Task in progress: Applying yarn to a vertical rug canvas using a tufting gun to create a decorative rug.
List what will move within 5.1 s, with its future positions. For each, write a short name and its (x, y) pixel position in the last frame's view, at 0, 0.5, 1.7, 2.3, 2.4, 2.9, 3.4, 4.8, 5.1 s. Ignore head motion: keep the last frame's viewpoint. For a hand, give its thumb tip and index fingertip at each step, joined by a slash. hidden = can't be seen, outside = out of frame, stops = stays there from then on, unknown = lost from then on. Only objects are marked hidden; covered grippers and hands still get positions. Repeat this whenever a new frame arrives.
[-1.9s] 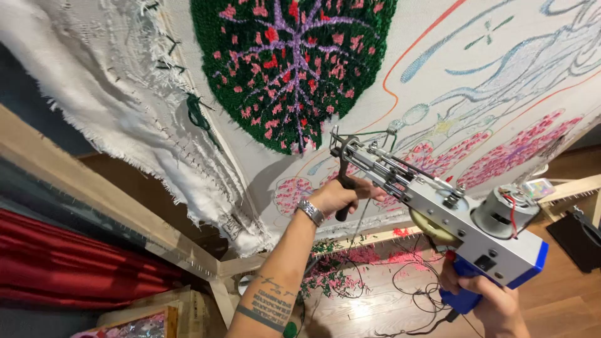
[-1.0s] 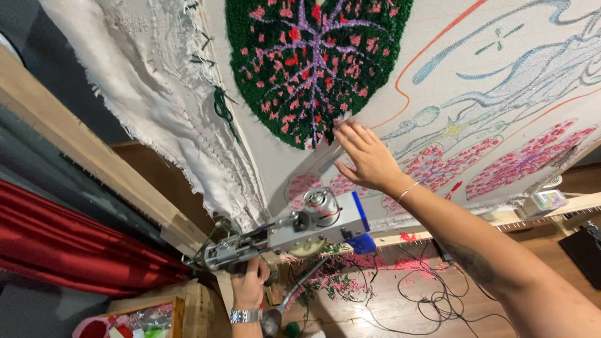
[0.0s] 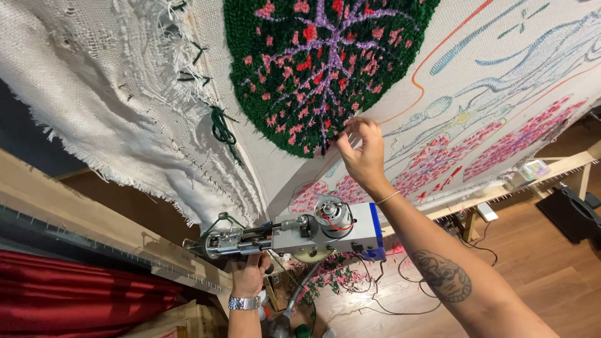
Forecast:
right hand: (342, 136)/(348, 131) (339, 136)/(347, 133) (337, 128)/(341, 123) (347, 115)/(349, 116) (348, 122)/(352, 127) (341, 110)/(345, 109) (338, 115)/(347, 116) (327, 118)/(333, 120) (319, 117)/(326, 115)

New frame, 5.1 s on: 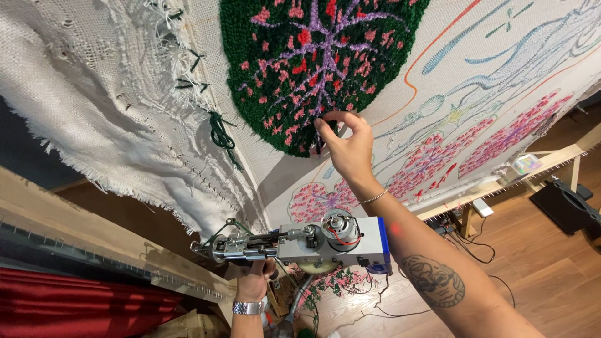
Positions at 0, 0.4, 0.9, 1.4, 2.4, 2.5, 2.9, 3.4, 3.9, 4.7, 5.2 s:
silver and blue tufting gun: (306, 245) (295, 244) stops
right hand: (318, 122)/(325, 120) (329, 133)/(333, 133) (330, 128)/(334, 125) (312, 127)/(319, 124) (325, 138)/(331, 138) (321, 132)/(326, 130) (324, 133)/(328, 131) (320, 134)/(323, 135) (314, 136)/(323, 129) (317, 121)/(323, 121) (315, 136)/(321, 133)

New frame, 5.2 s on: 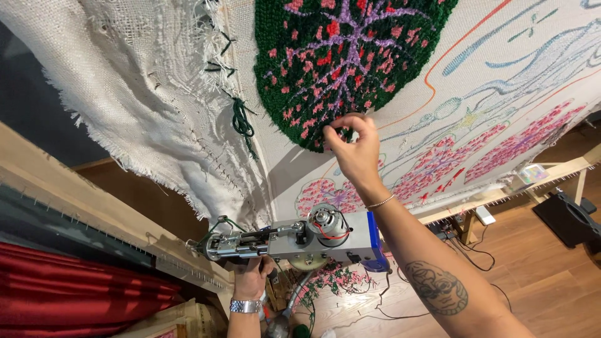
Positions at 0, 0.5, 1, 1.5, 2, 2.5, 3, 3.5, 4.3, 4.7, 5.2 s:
silver and blue tufting gun: (296, 239) (296, 243) (292, 239) (310, 235) (389, 218) (485, 213) (487, 212) (457, 211) (449, 207) (418, 192) (387, 203)
left hand: (259, 251)/(266, 247) (257, 253)/(263, 251) (255, 251)/(259, 252) (267, 245)/(272, 249) (326, 221)/(327, 229) (403, 193)/(408, 196) (410, 192)/(410, 193) (388, 190)/(385, 186) (384, 190)/(383, 186) (367, 173)/(362, 175) (336, 166)/(312, 173)
right hand: (328, 130)/(334, 128) (317, 131)/(321, 128) (344, 151)/(345, 146) (369, 184)/(363, 194) (433, 274)/(433, 254) (501, 261)/(497, 255) (503, 260)/(498, 253) (468, 258)/(466, 249) (460, 251)/(460, 242) (429, 242)/(432, 234) (386, 248)/(391, 247)

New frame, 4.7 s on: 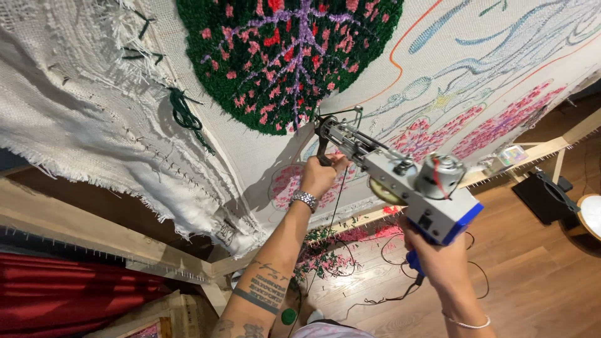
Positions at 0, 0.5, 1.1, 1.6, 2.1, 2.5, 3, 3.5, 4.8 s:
silver and blue tufting gun: (396, 178) (364, 190) (365, 186) (367, 186) (366, 184) (367, 184) (368, 185) (369, 186) (413, 201)
left hand: (346, 160)/(341, 162) (311, 154)/(288, 162) (307, 151)/(284, 156) (306, 149)/(283, 150) (306, 145)/(281, 143) (306, 144)/(281, 142) (308, 142)/(284, 144) (307, 142)/(280, 140) (365, 193)/(358, 193)
right hand: (406, 230)/(409, 221) (364, 237)/(369, 235) (362, 238)/(363, 234) (363, 240)/(364, 236) (365, 240)/(367, 230) (364, 236)/(366, 226) (365, 239)/(365, 229) (366, 236)/(367, 225) (426, 261)/(427, 253)

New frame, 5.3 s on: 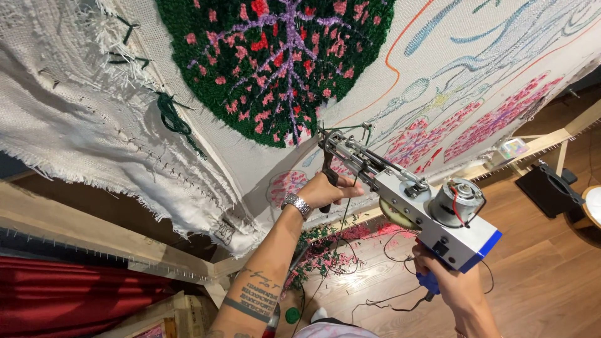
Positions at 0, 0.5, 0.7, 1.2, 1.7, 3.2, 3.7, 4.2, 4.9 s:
silver and blue tufting gun: (407, 197) (375, 181) (374, 185) (376, 184) (380, 184) (415, 199) (395, 186) (391, 190) (378, 185)
left hand: (362, 193)/(358, 190) (329, 157)/(320, 164) (321, 156)/(300, 171) (320, 150)/(299, 159) (318, 150)/(298, 160) (368, 192)/(361, 193) (356, 175)/(348, 179) (343, 170)/(335, 167) (325, 155)/(311, 163)
right hand: (421, 256)/(421, 244) (381, 231)/(386, 227) (377, 236)/(376, 226) (376, 237)/(375, 226) (380, 236)/(378, 225) (431, 256)/(431, 247) (410, 244)/(414, 232) (398, 245)/(398, 241) (378, 240)/(379, 231)

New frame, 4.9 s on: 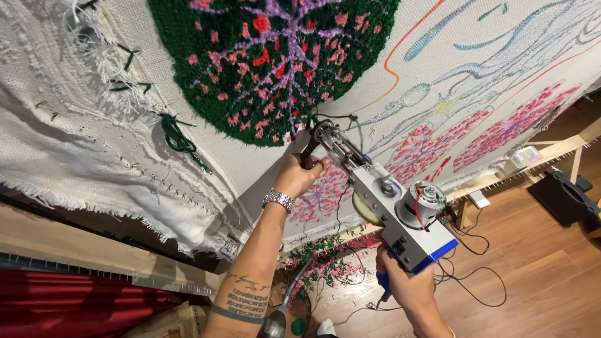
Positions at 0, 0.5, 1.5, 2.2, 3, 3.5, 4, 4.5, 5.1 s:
silver and blue tufting gun: (381, 193) (383, 192) (437, 211) (423, 207) (382, 192) (389, 189) (392, 194) (388, 193) (380, 185)
left hand: (328, 162)/(314, 170) (326, 159)/(312, 159) (378, 197)/(370, 198) (372, 201)/(362, 203) (338, 169)/(333, 169) (327, 168)/(336, 159) (343, 167)/(342, 166) (339, 164)/(337, 162) (342, 157)/(345, 159)
right hand: (382, 250)/(383, 240) (384, 247)/(383, 237) (452, 275)/(452, 258) (441, 266)/(439, 253) (384, 245)/(386, 236) (389, 243)/(387, 235) (396, 252)/(396, 247) (392, 250)/(392, 244) (407, 235)/(410, 205)

